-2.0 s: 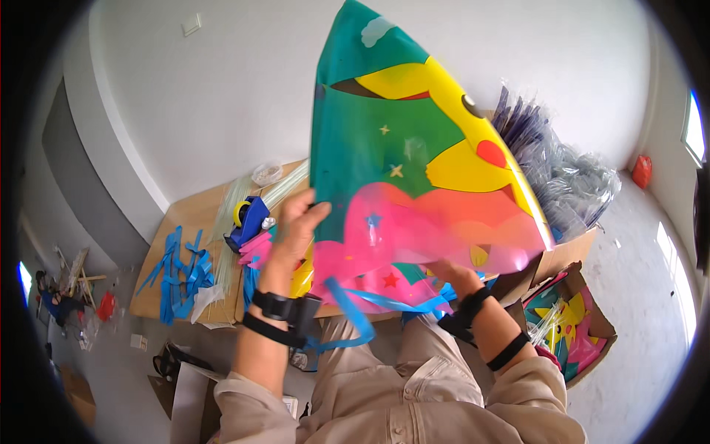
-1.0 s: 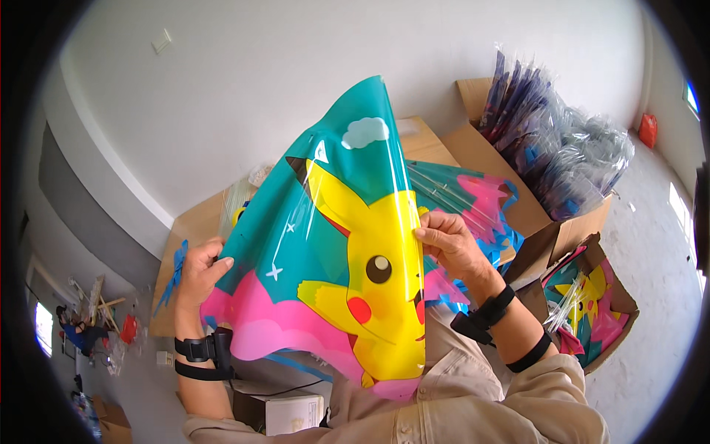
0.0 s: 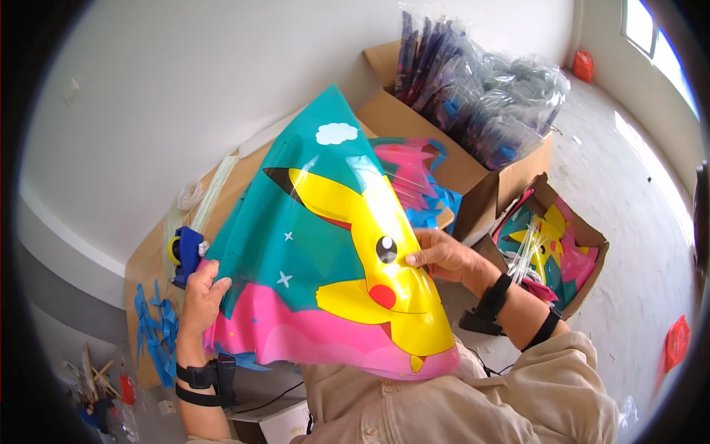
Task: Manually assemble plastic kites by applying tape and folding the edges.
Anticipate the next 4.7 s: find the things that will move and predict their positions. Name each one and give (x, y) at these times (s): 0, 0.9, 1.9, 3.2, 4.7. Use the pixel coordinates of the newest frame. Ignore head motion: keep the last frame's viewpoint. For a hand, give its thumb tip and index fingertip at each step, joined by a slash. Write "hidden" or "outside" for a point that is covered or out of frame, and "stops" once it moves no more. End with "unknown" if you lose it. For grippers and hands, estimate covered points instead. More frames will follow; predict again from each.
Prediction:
Pikachu plastic kite: (338, 250) (664, 178) (625, 185) (529, 227) (529, 227)
Pikachu plastic kite: hidden (293, 253) (293, 253) (285, 270) (323, 261)
left hand: (229, 281)/(226, 279) (314, 244)/(316, 240) (313, 265)/(315, 263) (266, 279)/(250, 273) (287, 271)/(281, 269)
right hand: (405, 253)/(392, 245) (683, 188)/(681, 186) (672, 198)/(669, 194) (417, 256)/(425, 250) (424, 245)/(427, 244)

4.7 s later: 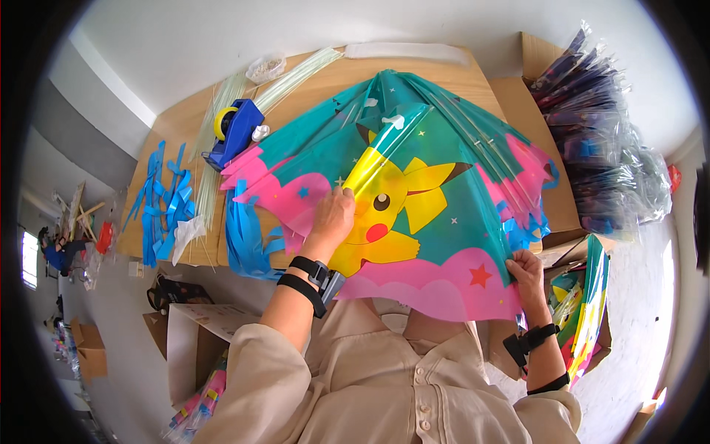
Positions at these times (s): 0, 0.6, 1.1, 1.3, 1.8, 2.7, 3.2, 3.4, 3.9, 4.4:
Pikachu plastic kite: (399, 216) (412, 227) (427, 250) (427, 257) (561, 226) (537, 227) (503, 219) (501, 217) (496, 210) (611, 245)
Pikachu plastic kite: (455, 133) (455, 133) (455, 133) (455, 133) (455, 133) (397, 164) (411, 176) (404, 184) (444, 185) hidden
left hand: (352, 205)/(347, 199) (358, 214)/(362, 207) (386, 260)/(389, 252) (395, 270)/(389, 263) (442, 233)/(434, 227) (397, 152)/(386, 149) (414, 169)/(410, 164) (415, 179)/(407, 162) (496, 237)/(499, 184) (388, 158)/(373, 149)
right hand: (507, 261)/(510, 262) (514, 309)/(518, 302) (539, 192)/(530, 182) (531, 194)/(524, 189) (632, 236)/(630, 227) (544, 213)/(539, 211) (506, 186)/(509, 195) (501, 178)/(508, 189) (502, 173)/(506, 193) (683, 220)/(668, 211)

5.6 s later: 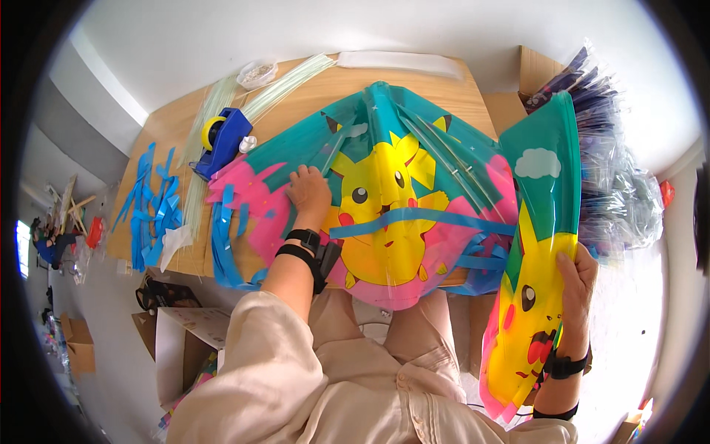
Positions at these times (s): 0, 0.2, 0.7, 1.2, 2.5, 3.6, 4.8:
Pikachu plastic kite: (535, 255) (534, 256) (517, 258) (484, 252) (495, 256) (574, 258) (525, 213)
Pikachu plastic kite: (383, 194) (383, 199) (375, 241) (399, 236) (471, 241) hidden hidden
Pikachu plastic kite: hidden hidden hidden (314, 151) (314, 151) (376, 196) (481, 183)
left hand: (321, 181)/(315, 174) (313, 167)/(308, 163) (284, 190)/(274, 191) (390, 182)/(378, 192) (506, 191)/(508, 180) (351, 180)/(339, 177) (500, 254)/(502, 247)
right hand: (562, 251)/(554, 251) (558, 253)/(551, 256) (539, 238)/(531, 243) (497, 240)/(494, 245) (516, 229)/(523, 229) (625, 255)/(623, 247) (513, 215)/(517, 217)

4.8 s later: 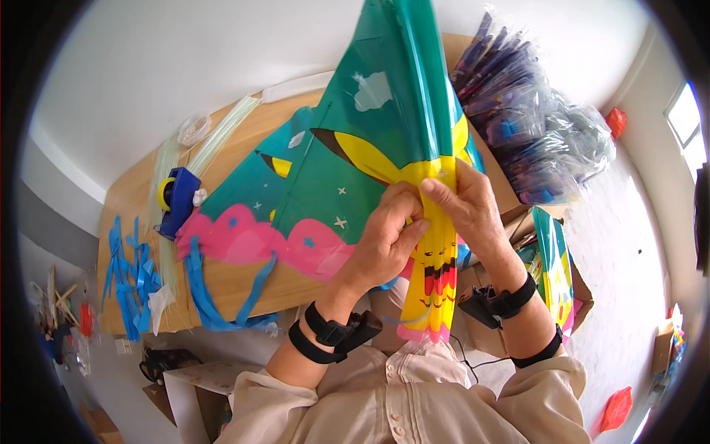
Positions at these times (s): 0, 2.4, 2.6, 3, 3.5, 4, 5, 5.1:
Pikachu plastic kite: (422, 178) (543, 115) (541, 119) (515, 135) (525, 139) (560, 121) stops
left hand: (426, 223)/(424, 216) (362, 241)/(358, 243) (343, 213)/(330, 220) (337, 205)/(331, 212) (326, 222)/(320, 225) stops
right hand: (418, 184)/(432, 186) (531, 100)/(527, 97) (535, 98)/(535, 96) (430, 166)/(429, 154) (530, 138)/(544, 112) (587, 102)/(585, 99) (539, 137)/(546, 137) (548, 128)/(553, 130)

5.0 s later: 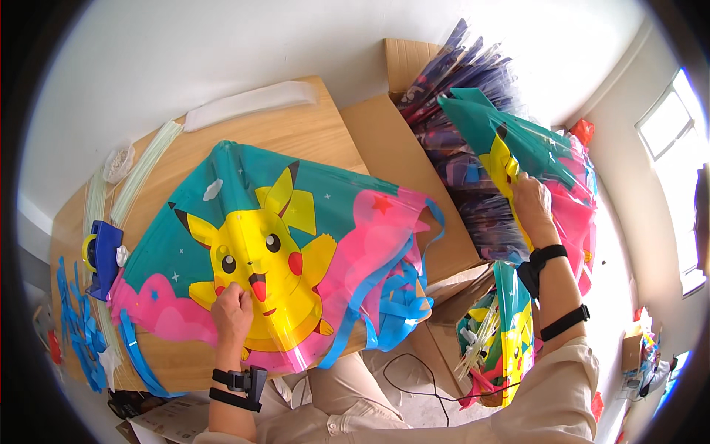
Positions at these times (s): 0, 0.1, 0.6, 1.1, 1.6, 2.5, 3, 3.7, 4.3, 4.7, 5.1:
Pikachu plastic kite: (532, 172) (534, 165) (537, 157) (544, 166) stops
Pikachu plastic kite: (257, 261) (257, 261) (257, 261) (257, 261) (268, 260) (257, 260) (256, 281) (130, 278) (72, 283) (119, 281) (221, 269)
left hand: (247, 293)/(241, 297) (247, 293)/(240, 297) (247, 292)/(240, 297) (265, 295)/(247, 301) (269, 300)/(250, 298) (254, 284)/(234, 261) (205, 303)/(199, 299) (111, 324)/(90, 302) unknown
right hand: (512, 184)/(520, 183) (524, 173)/(531, 175) (537, 145)/(534, 142) (368, 223)/(371, 206) (377, 196)/(379, 180) (421, 179)/(415, 182) (347, 299)/(348, 300) (299, 266)/(309, 256) (333, 239)/(336, 215) (376, 212)/(380, 198) (266, 285)/(277, 293)

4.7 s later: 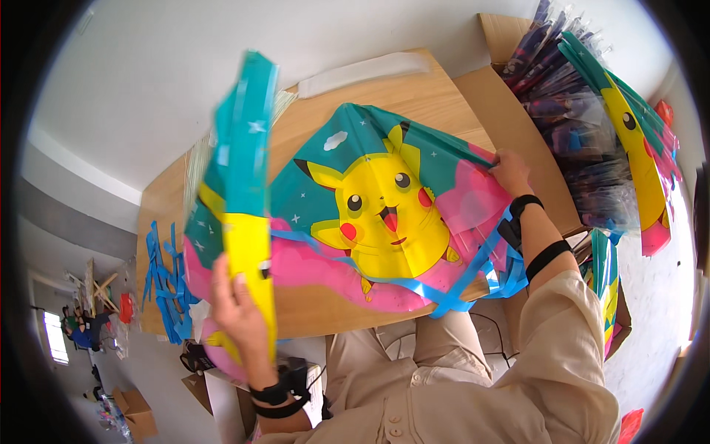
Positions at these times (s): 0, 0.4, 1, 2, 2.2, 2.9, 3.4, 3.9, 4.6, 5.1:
Pikachu plastic kite: (238, 228) (359, 212) (611, 169) (544, 239) (503, 250) (621, 240) (607, 269) (577, 273) (546, 252) (592, 225)
Pikachu plastic kite: (385, 205) (421, 195) (379, 210) (357, 204) (419, 202) hidden hidden hidden hidden hidden
Pikachu plastic kite: hidden hidden hidden hidden (276, 246) (276, 246) (370, 224) (356, 233) (357, 315) hidden
left hand: (236, 279)/(223, 260) (362, 258)/(363, 250) (401, 213)/(385, 214) (362, 221)/(358, 225) (463, 276)/(454, 272) (404, 225)/(394, 222) (381, 201)/(370, 206) (386, 187)/(381, 187) (542, 286)/(538, 276) (448, 212)/(446, 206)
right hand: (493, 173)/(496, 160) (423, 214)/(422, 230) (689, 194)/(685, 184) (553, 192)/(560, 201) (512, 185)/(519, 199) (695, 231)/(692, 218) (677, 227)/(674, 213) (654, 212)/(648, 198) (592, 176)/(584, 177) (686, 201)/(684, 201)

